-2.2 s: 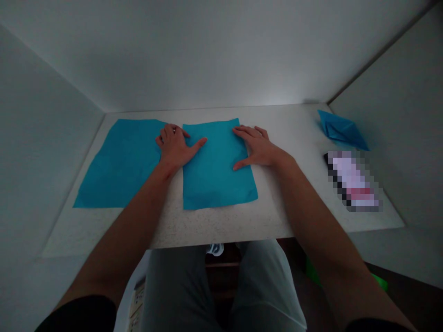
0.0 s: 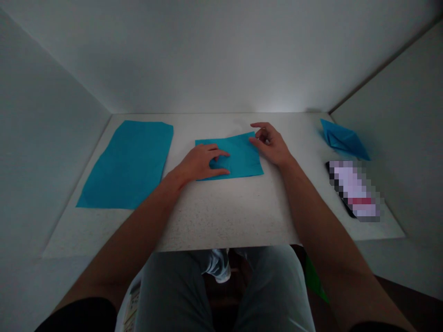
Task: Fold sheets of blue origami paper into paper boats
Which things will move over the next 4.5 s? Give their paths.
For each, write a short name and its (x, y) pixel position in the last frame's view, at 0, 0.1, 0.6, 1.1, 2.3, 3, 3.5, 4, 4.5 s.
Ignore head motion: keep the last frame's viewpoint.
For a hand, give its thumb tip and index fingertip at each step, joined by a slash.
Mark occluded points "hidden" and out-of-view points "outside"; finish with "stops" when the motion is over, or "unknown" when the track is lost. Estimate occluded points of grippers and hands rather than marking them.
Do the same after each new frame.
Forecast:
blue origami paper sheet: (230, 157) (230, 158) (226, 160) (227, 162) (229, 169) (235, 144) (236, 152) stops
left hand: (228, 172)/(229, 157) (228, 172)/(229, 156) (219, 154)/(206, 137) (223, 156)/(221, 157) (221, 171)/(214, 151) (216, 144)/(214, 140) (211, 158)/(220, 156) (214, 153)/(215, 144) (212, 150)/(207, 137)
right hand: (249, 139)/(249, 128) (253, 132)/(245, 134) (235, 161)/(231, 149) (235, 158)/(231, 149) (239, 166)/(240, 151) (247, 143)/(245, 141) (252, 154)/(244, 150) (260, 151)/(253, 149) (254, 150)/(252, 145)

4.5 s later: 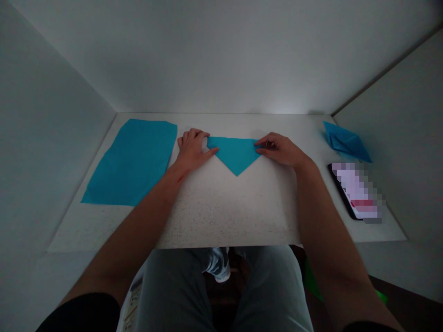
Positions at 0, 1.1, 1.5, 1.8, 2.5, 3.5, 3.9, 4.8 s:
blue origami paper sheet: (237, 154) (237, 159) (241, 165) (242, 168) (247, 160) (242, 152) (244, 149) (241, 126)
left hand: (215, 149)/(210, 136) (218, 155)/(214, 154) (224, 166)/(217, 162) (224, 173)/(219, 160) (224, 168)/(223, 148) (212, 143)/(216, 140) (213, 147)/(220, 146) (214, 137)/(216, 134)
right hand: (257, 151)/(254, 145) (254, 155)/(256, 156) (250, 152)/(247, 146) (251, 156)/(252, 150) (256, 143)/(261, 141) (255, 139)/(258, 136) (259, 137)/(260, 133) (267, 127)/(269, 126)

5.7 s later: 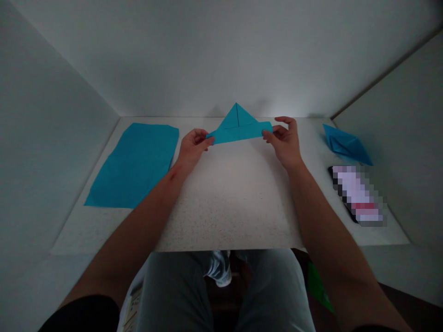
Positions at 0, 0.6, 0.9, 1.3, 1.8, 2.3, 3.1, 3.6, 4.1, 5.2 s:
blue origami paper sheet: (239, 125) (242, 125) (241, 124) (238, 127) (237, 126) (235, 129) (230, 139) (230, 135) (231, 147) (233, 158)
left hand: (215, 137)/(206, 136) (219, 139)/(218, 137) (218, 141)/(216, 137) (218, 144)/(217, 138) (214, 139)/(214, 137) (215, 141)/(214, 136) (231, 159)/(225, 138) (219, 144)/(218, 131) (213, 153)/(225, 141) (224, 157)/(225, 153)
right hand: (261, 132)/(270, 123) (265, 129)/(271, 119) (265, 128)/(269, 125) (261, 132)/(262, 127) (258, 135)/(262, 129) (258, 134)/(261, 131) (231, 162)/(224, 147) (237, 154)/(232, 141) (247, 153)/(240, 159) (240, 155)/(238, 152)

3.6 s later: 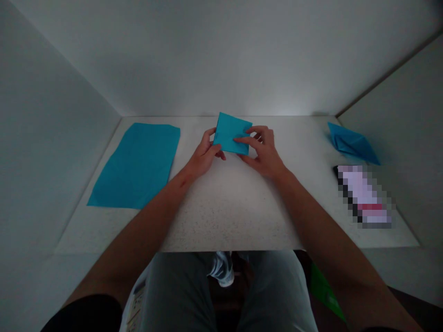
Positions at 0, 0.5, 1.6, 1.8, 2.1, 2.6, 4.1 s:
blue origami paper sheet: (232, 134) (233, 146) (235, 158) (235, 157) (235, 159) (235, 160) (233, 142)
left hand: (221, 144)/(220, 130) (215, 153)/(227, 140) (225, 156)/(226, 152) (222, 152)/(227, 143) (224, 156)/(228, 153) (227, 158)/(222, 148) (223, 143)/(222, 136)
right hand: (239, 154)/(234, 141) (250, 153)/(242, 158) (242, 155)/(240, 152) (244, 152)/(239, 142) (243, 155)/(237, 153) (240, 158)/(246, 152) (244, 148)/(244, 140)

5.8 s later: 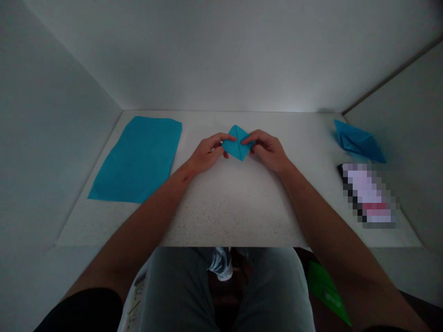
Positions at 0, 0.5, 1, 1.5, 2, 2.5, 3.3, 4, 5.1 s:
blue origami paper sheet: (238, 143) (234, 152) (239, 139) (235, 133) (239, 135) (237, 129) (234, 133) (316, 145) (349, 150)
blue origami paper sheet: (138, 160) (138, 160) (138, 160) (138, 160) (138, 160) (138, 160) (138, 160) (138, 160) (131, 166)
left hand: (228, 147)/(233, 142) (233, 147)/(233, 143) (222, 129)/(220, 137) (231, 139)/(223, 134) (224, 129)/(224, 139) (211, 122)/(212, 136) (206, 120)/(212, 132) (216, 131)/(221, 143) (233, 155)/(229, 161)
right hand: (248, 146)/(242, 145) (238, 154)/(241, 149) (253, 134)/(254, 144) (258, 131)/(253, 131) (251, 136)/(244, 150) (279, 121)/(257, 128) (252, 142)/(252, 129) (343, 163)/(333, 163) (156, 163)/(168, 159)

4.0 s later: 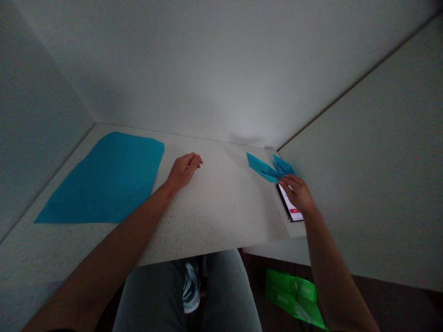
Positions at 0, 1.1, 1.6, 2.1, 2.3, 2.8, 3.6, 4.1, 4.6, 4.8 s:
blue origami paper sheet: (264, 170) (281, 174) stops
blue origami paper sheet: (109, 179) (100, 182) (166, 137) (217, 162) (217, 164) (208, 152) (214, 162) (214, 170) (206, 172) (209, 173)
left hand: (200, 155)/(201, 165) (210, 175)/(206, 180) unknown
right hand: (278, 182)/(274, 182) (135, 179)/(147, 176) (194, 130)/(207, 132) (243, 154)/(234, 154) (230, 161)/(229, 155) (231, 157)/(227, 159) (232, 156)/(234, 157) (232, 158)/(228, 159) (221, 168)/(223, 150) (221, 168)/(223, 150)

